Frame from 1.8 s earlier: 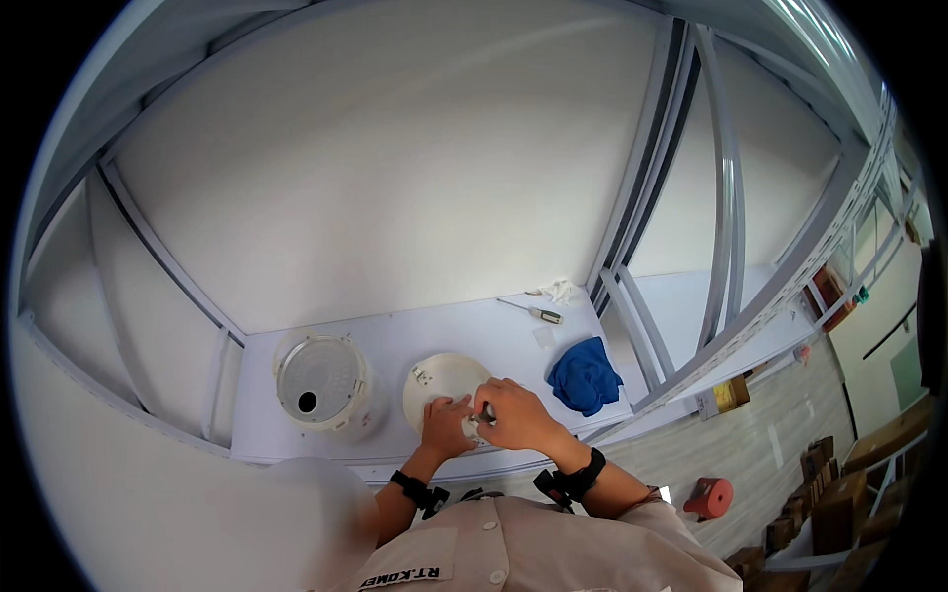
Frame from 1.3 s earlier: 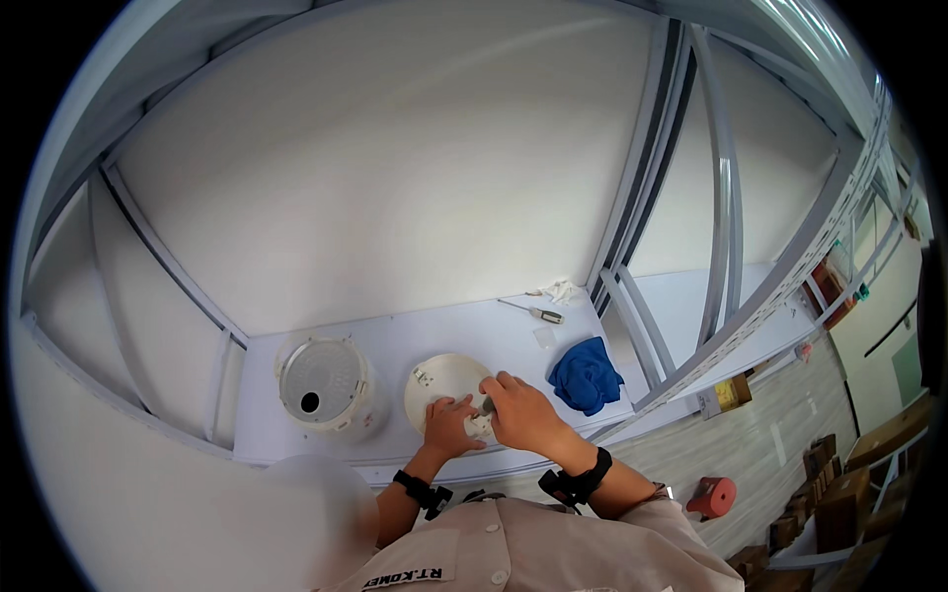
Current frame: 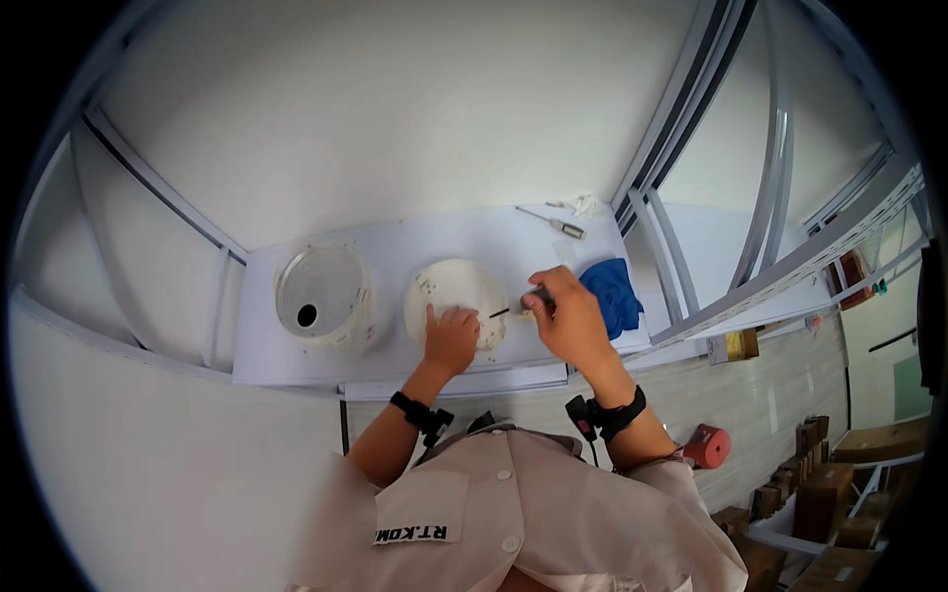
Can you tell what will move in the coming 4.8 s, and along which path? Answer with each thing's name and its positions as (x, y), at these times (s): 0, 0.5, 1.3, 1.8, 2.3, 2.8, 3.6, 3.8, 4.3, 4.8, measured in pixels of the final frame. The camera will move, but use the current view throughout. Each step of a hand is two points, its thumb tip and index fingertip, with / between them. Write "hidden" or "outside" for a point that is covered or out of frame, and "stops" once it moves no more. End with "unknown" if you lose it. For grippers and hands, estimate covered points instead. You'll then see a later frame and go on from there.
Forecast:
gray-handled screwdriver with black shaft: (529, 302) (556, 299) (579, 304) (552, 295) (543, 298) (535, 302) (525, 312) stops
round cream plastic cooker lid: (456, 305) (454, 308) (454, 308) (452, 304) (450, 308) (451, 306) (451, 329) stops
left hand: (477, 331)/(474, 322) (506, 316)/(505, 311) (509, 315)/(511, 298) (504, 332)/(494, 303) (493, 349)/(485, 336) (486, 327)/(475, 315) (496, 341)/(485, 317) stops
right hand: (530, 299)/(534, 283) (564, 297)/(572, 282) (590, 306)/(598, 291) (562, 298)/(570, 283) (551, 299)/(560, 285) (545, 303)/(552, 288) (531, 312)/(536, 299) (525, 313)/(529, 301) stops

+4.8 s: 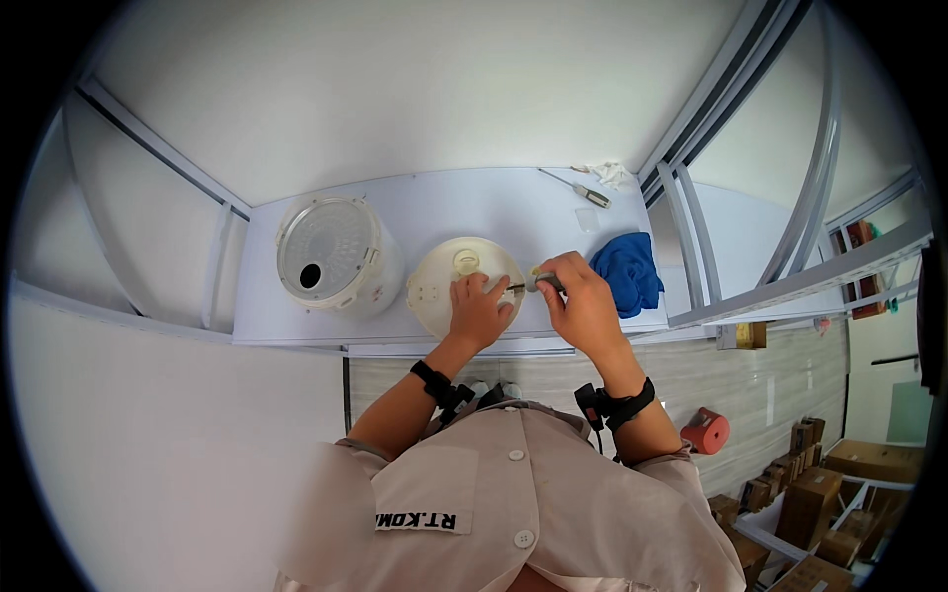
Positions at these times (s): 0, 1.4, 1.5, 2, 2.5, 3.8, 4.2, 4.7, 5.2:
gray-handled screwdriver with black shaft: (539, 281) (514, 278) (506, 280) (511, 277) (511, 275) (515, 262) (515, 262) (521, 266) (525, 271)
right hand: (542, 286)/(544, 271) (515, 281)/(521, 271) (516, 286)/(512, 274) (515, 282)/(512, 258) (509, 281)/(514, 259) (511, 268)/(508, 238) (518, 267)/(511, 236) (511, 274)/(509, 244) (513, 271)/(514, 238)

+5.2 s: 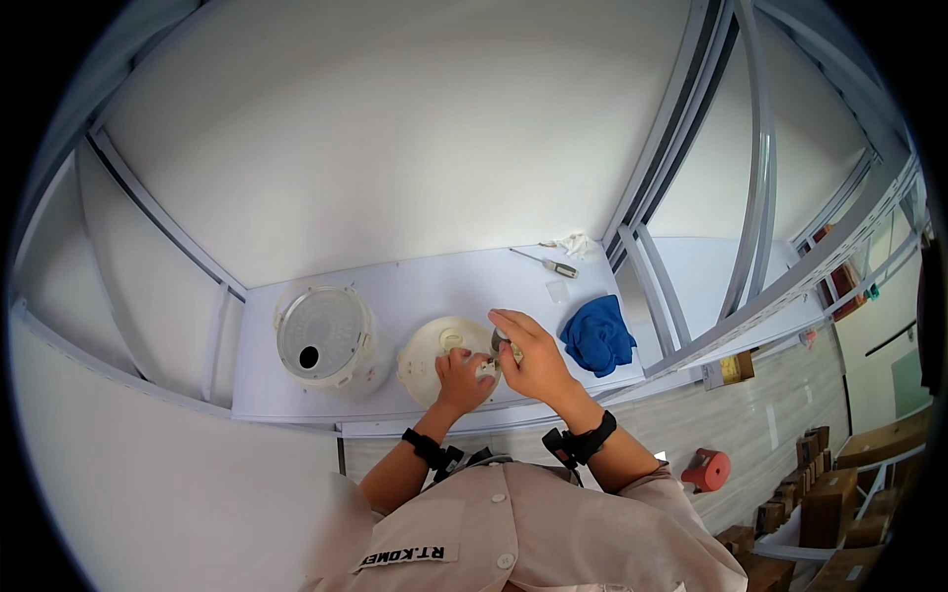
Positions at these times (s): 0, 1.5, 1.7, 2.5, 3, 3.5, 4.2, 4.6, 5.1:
gray-handled screwdriver with black shaft: (499, 345) (497, 349) (501, 341) (538, 336) (579, 337) (568, 327) (508, 334) (505, 338) (496, 339)
left hand: (489, 379)/(486, 360) (489, 369)/(486, 365) (492, 370)/(488, 365) (505, 361)/(504, 359) (512, 348)/(516, 346) (492, 350)/(494, 339) (487, 376)/(480, 362) stops
right hand: (488, 346)/(487, 317) (499, 353)/(486, 322) (501, 348)/(500, 312) (543, 340)/(558, 308) (583, 341)/(602, 313) (573, 331)/(591, 303) (508, 340)/(515, 313) (504, 344)/(511, 317) (495, 344)/(498, 317)

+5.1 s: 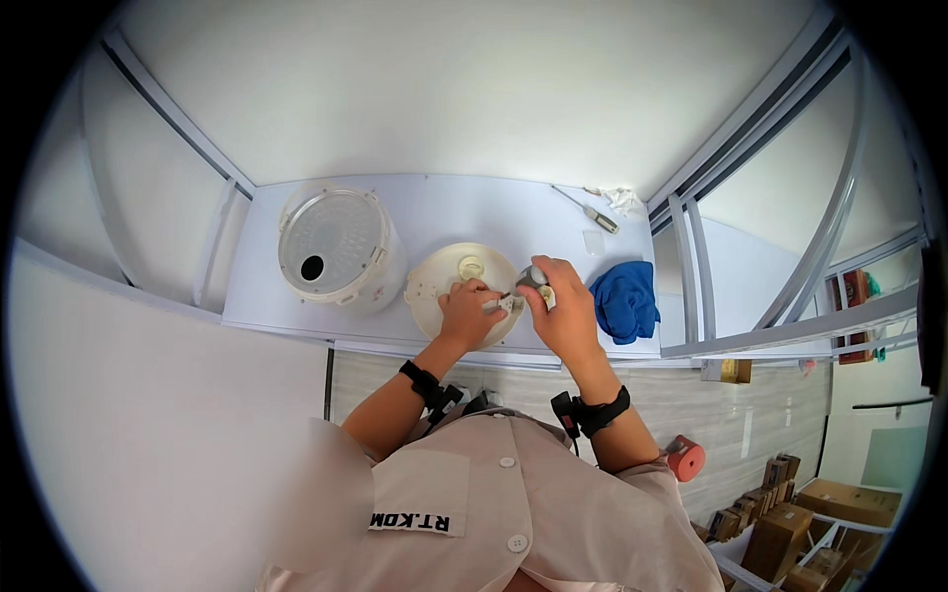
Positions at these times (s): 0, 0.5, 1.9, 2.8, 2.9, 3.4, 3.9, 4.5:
gray-handled screwdriver with black shaft: (527, 283) (519, 288) (514, 297) (514, 290) (517, 289) (510, 280) (498, 289) (515, 289)
right hand: (524, 287)/(536, 258) (518, 283)/(538, 277) (510, 298)/(512, 274) (516, 296)/(514, 267) (514, 291)/(519, 258) (514, 282)/(503, 254) (496, 284)/(484, 267) (518, 295)/(517, 273)

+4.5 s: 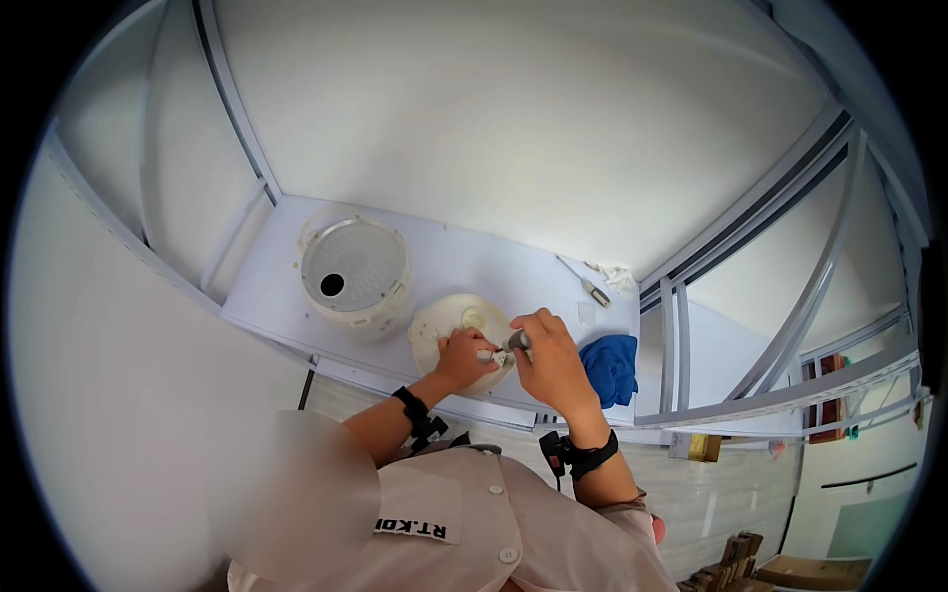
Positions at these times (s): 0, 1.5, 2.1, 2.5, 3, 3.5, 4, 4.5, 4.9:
gray-handled screwdriver with black shaft: (515, 342) (537, 333) (608, 361) (608, 362) (538, 351) (534, 352) (532, 350) (521, 344) (517, 352)
left hand: (495, 370)/(494, 356) (497, 352)/(493, 351) (527, 354)/(529, 347) (504, 358)/(507, 346) (488, 369)/(490, 357) stops
right hand: (517, 348)/(520, 328) (530, 335)/(552, 307) (612, 357)/(636, 342) (612, 358)/(635, 345) (530, 354)/(547, 334) (522, 355)/(539, 336) (517, 354)/(534, 333) (509, 338)/(534, 346) (517, 355)/(522, 339)

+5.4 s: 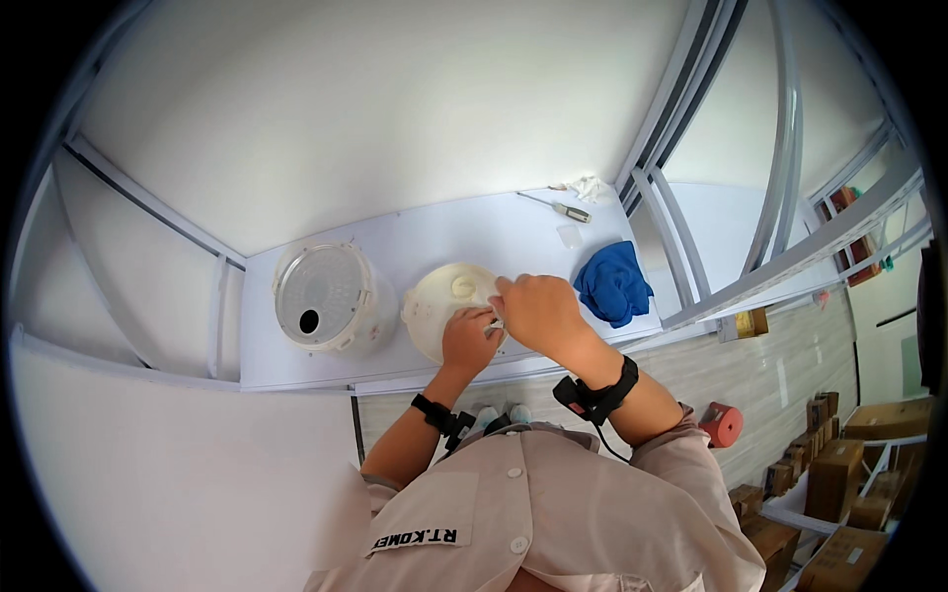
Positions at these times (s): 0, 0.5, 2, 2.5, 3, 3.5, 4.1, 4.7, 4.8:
gray-handled screwdriver with black shaft: (498, 314) (494, 311) (503, 317) (493, 314) (488, 312) (498, 315) (504, 317) (515, 315) (519, 311)
right hand: (493, 305)/(505, 294) (496, 312)/(492, 294) (507, 311)/(510, 295) (495, 316)/(486, 287) (484, 310)/(475, 286) (491, 318)/(493, 298) (503, 322)/(500, 297) (513, 323)/(512, 295) (516, 319)/(519, 288)

